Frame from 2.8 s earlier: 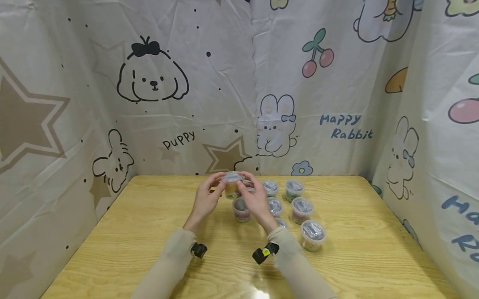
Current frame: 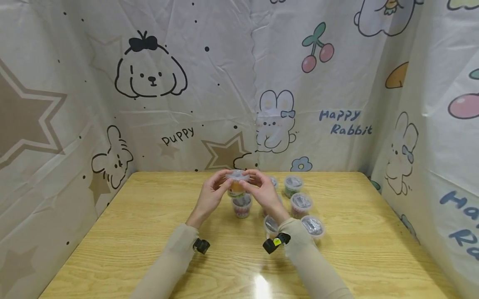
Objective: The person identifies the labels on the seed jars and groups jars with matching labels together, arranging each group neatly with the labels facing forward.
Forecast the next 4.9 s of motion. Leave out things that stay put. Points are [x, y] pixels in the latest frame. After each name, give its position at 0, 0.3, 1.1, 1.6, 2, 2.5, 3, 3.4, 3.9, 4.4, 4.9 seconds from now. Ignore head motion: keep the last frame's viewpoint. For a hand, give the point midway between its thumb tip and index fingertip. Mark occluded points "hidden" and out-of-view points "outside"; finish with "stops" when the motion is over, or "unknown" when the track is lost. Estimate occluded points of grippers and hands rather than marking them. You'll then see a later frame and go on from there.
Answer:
clear lidded seed jar with yellow label: [237, 184] [236, 184] [237, 191] [237, 193] [237, 197] [239, 203] [239, 211] [240, 223] [240, 225] stops
left hand: [233, 175] [233, 176] [233, 183] [233, 186] [233, 188] [231, 199] [230, 211] [232, 220] [233, 226] [233, 228] [231, 208]
right hand: [241, 177] [239, 177] [242, 184] [241, 186] [242, 189] [241, 199] [243, 210] [246, 222] [247, 227] [247, 228] [252, 202]

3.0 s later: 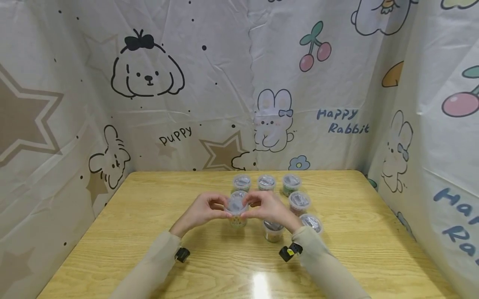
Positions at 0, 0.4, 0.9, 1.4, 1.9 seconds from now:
clear lidded seed jar with yellow label: [237, 210] [239, 222] [239, 224] stops
left hand: [229, 211] [231, 219] [232, 225] [231, 227] [230, 207]
right hand: [241, 209] [245, 221] [246, 226] [246, 227] [251, 201]

